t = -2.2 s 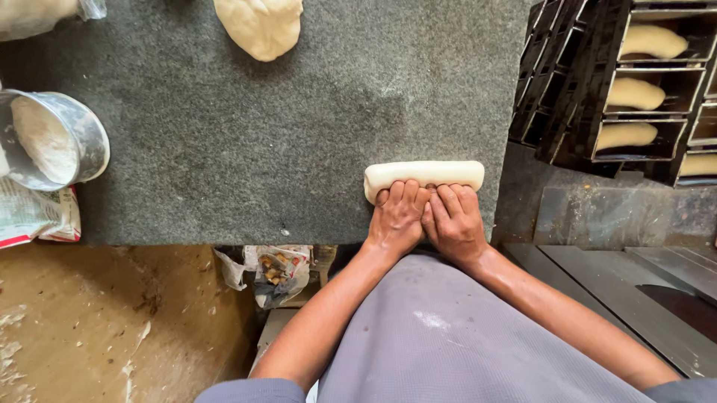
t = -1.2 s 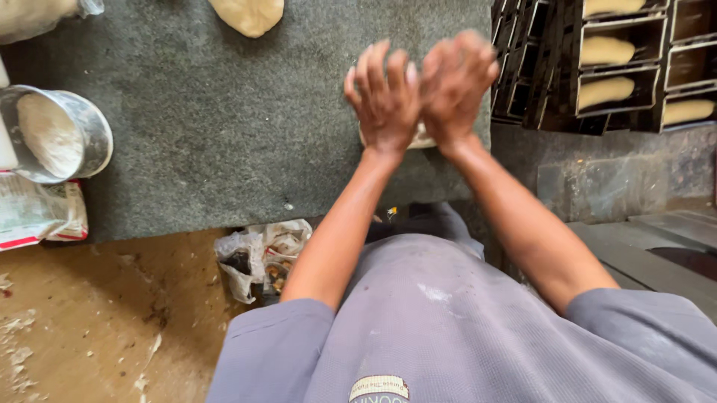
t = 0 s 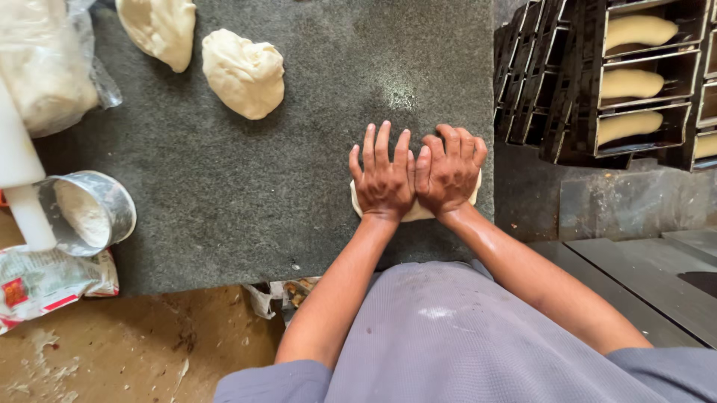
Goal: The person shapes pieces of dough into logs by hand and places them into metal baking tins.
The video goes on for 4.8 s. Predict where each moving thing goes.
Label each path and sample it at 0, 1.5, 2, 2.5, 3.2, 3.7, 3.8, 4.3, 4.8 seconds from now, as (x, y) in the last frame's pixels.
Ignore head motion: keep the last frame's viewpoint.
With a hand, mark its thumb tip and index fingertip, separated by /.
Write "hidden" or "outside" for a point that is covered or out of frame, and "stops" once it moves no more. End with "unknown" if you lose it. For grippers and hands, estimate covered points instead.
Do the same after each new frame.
pale dough piece: (417, 201) (399, 193) (404, 192) (397, 183) (377, 149) (394, 181) (394, 175) (594, 200) outside
left hand: (411, 153)/(404, 128) (397, 208)/(385, 181) (371, 137)/(354, 128) (381, 150)/(346, 135) (356, 107)/(311, 89) (368, 216)/(327, 181) (373, 209)/(340, 178) (559, 226)/(544, 192) outside
right hand: (423, 151)/(428, 137) (397, 217)/(397, 184) (401, 141)/(408, 134) (402, 147)/(409, 123) (381, 110)/(394, 80) (442, 198)/(447, 146) (442, 185)/(439, 147) (653, 222)/(660, 195) outside

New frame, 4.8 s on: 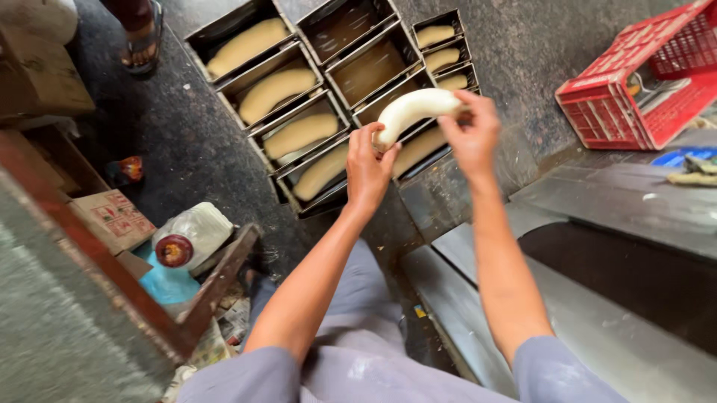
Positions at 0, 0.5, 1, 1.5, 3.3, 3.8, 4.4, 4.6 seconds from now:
pale dough piece: (417, 106) (443, 86) stops
pale dough piece: outside outside outside outside hidden (139, 266) (141, 282) (146, 281)
left hand: (396, 146)/(380, 128) (333, 176)/(320, 166) (306, 190)/(300, 184) (84, 321)/(72, 320) (51, 334)/(29, 341) (64, 328)/(40, 335) (66, 329)/(51, 334) (77, 276)/(71, 270)
right hand: (443, 117)/(456, 92) (424, 86)/(436, 80) (398, 113)/(398, 116) (196, 190)/(197, 174) outside (154, 289)/(163, 275) (97, 299)/(116, 267) (19, 245)/(46, 210)

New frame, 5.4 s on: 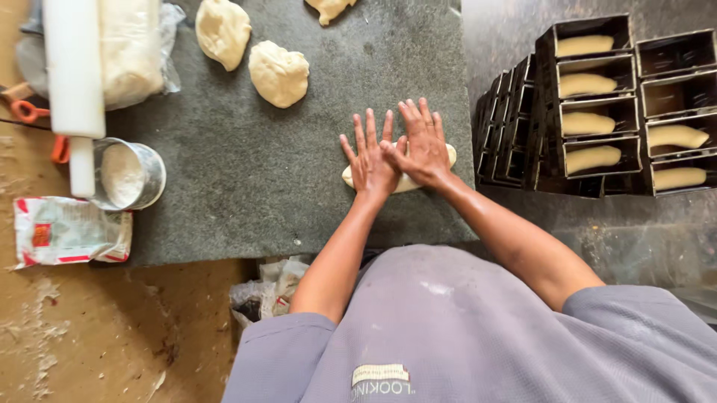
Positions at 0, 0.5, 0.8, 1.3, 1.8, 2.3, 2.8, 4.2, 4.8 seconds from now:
pale dough piece: (400, 170) (397, 166) (397, 161) (408, 153) (404, 144) (401, 156) (392, 141) (396, 129) (392, 145)
left hand: (402, 143)/(387, 116) (358, 167)/(345, 172) (374, 175)/(351, 168) (395, 101)/(381, 86) (395, 127)/(389, 122) (407, 183)/(405, 174) (404, 179)/(399, 152) (403, 116)/(392, 83) (391, 110)/(384, 104)
right hand: (390, 143)/(404, 107) (445, 149)/(451, 145) (444, 151)/(447, 138) (395, 81)/(398, 74) (391, 117)/(395, 100) (400, 174)/(409, 166) (389, 155)/(394, 156) (391, 122)/(412, 86) (400, 111)/(407, 101)

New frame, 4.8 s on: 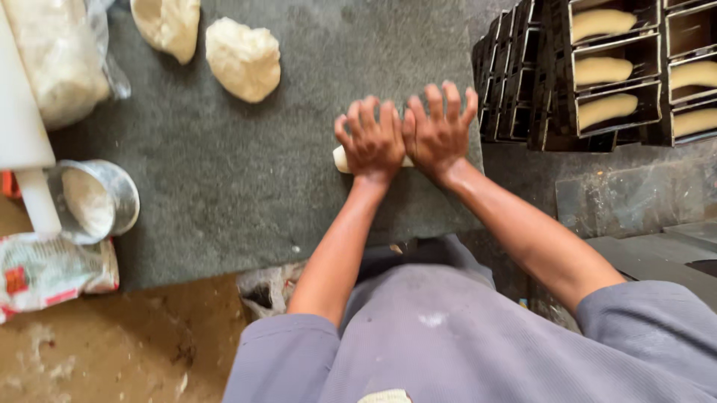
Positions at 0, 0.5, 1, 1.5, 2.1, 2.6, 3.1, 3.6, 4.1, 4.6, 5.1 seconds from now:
pale dough piece: (401, 152) (397, 157) (406, 155) (400, 164) (376, 153) (544, 136) outside (710, 21) stops
pale dough piece: (243, 58) (243, 58) (243, 58) (243, 58) (243, 58) (243, 58) (243, 58) (243, 58) (243, 58) (243, 58) (323, 58)
left hand: (395, 112)/(387, 104) (393, 152)/(375, 128) (408, 161)/(388, 134) (400, 176)/(374, 148) (358, 189)/(332, 157) (504, 149)/(494, 119) (710, 79)/(696, 59) (608, 125)/(599, 105) (634, 131)/(631, 109) (357, 101)/(346, 98) (328, 29)/(302, 40)
right hand: (406, 112)/(413, 98) (401, 150)/(411, 125) (408, 157)/(412, 124) (404, 170)/(413, 136) (413, 171)/(408, 139) (584, 154)/(583, 130) outside (636, 98)/(638, 91) (595, 108)/(587, 106) (479, 158)/(474, 137) (470, 136)/(463, 128)

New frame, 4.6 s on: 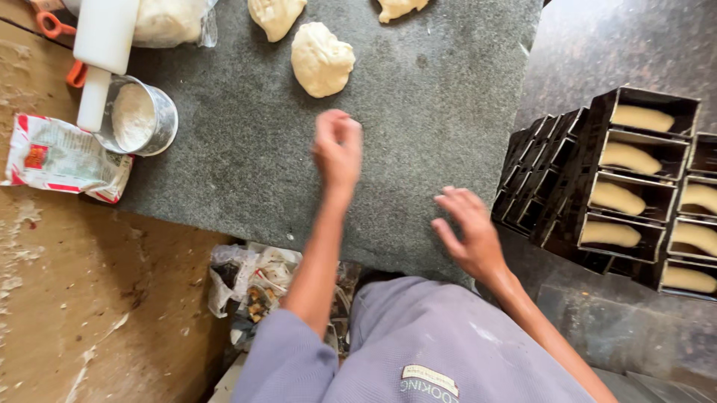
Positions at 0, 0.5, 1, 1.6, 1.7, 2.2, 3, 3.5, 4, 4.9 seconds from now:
pale dough piece: (322, 59) (343, 73) (487, 213) (430, 138) (411, 186) (394, 144) (389, 215) (394, 204) (393, 201) (397, 182)
left hand: (353, 121)/(345, 114) (357, 51)/(331, 51) (485, 186)/(467, 166) (287, 180)/(273, 180) (288, 182)/(274, 181) (289, 175)/(274, 174) (365, 150)/(358, 136) (400, 165)/(387, 134) (336, 159)/(337, 159) (404, 215)/(402, 168)
right hand: (445, 224)/(448, 203) (445, 200)/(443, 192) (524, 171)/(489, 169) (415, 195)/(423, 187) (399, 218)/(405, 210) (381, 149)/(409, 136) (395, 131)/(406, 126) (389, 171)/(404, 140) (440, 164)/(446, 160) (411, 195)/(416, 156)

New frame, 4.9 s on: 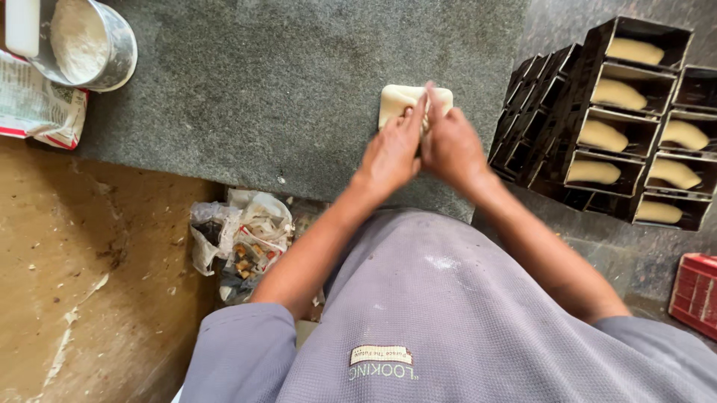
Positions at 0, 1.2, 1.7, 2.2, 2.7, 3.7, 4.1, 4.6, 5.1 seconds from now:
pale dough piece: (414, 107) (416, 121) (430, 96) (446, 97) (416, 105) (419, 105) (416, 111) (413, 104) (410, 119)
left hand: (419, 146)/(419, 92) (421, 101)/(415, 91) (430, 137)/(425, 117) (455, 49)/(433, 50) (424, 67)/(420, 50) (423, 91)/(424, 59) (416, 126)/(421, 94) (407, 121)/(400, 91) (407, 113)/(397, 105)
right hand: (429, 122)/(438, 76) (400, 80)/(412, 82) (417, 129)/(429, 108) (482, 18)/(473, 21) (425, 63)/(433, 46) (414, 94)/(434, 61) (397, 134)/(422, 91) (406, 121)/(424, 87) (410, 119)/(419, 109)

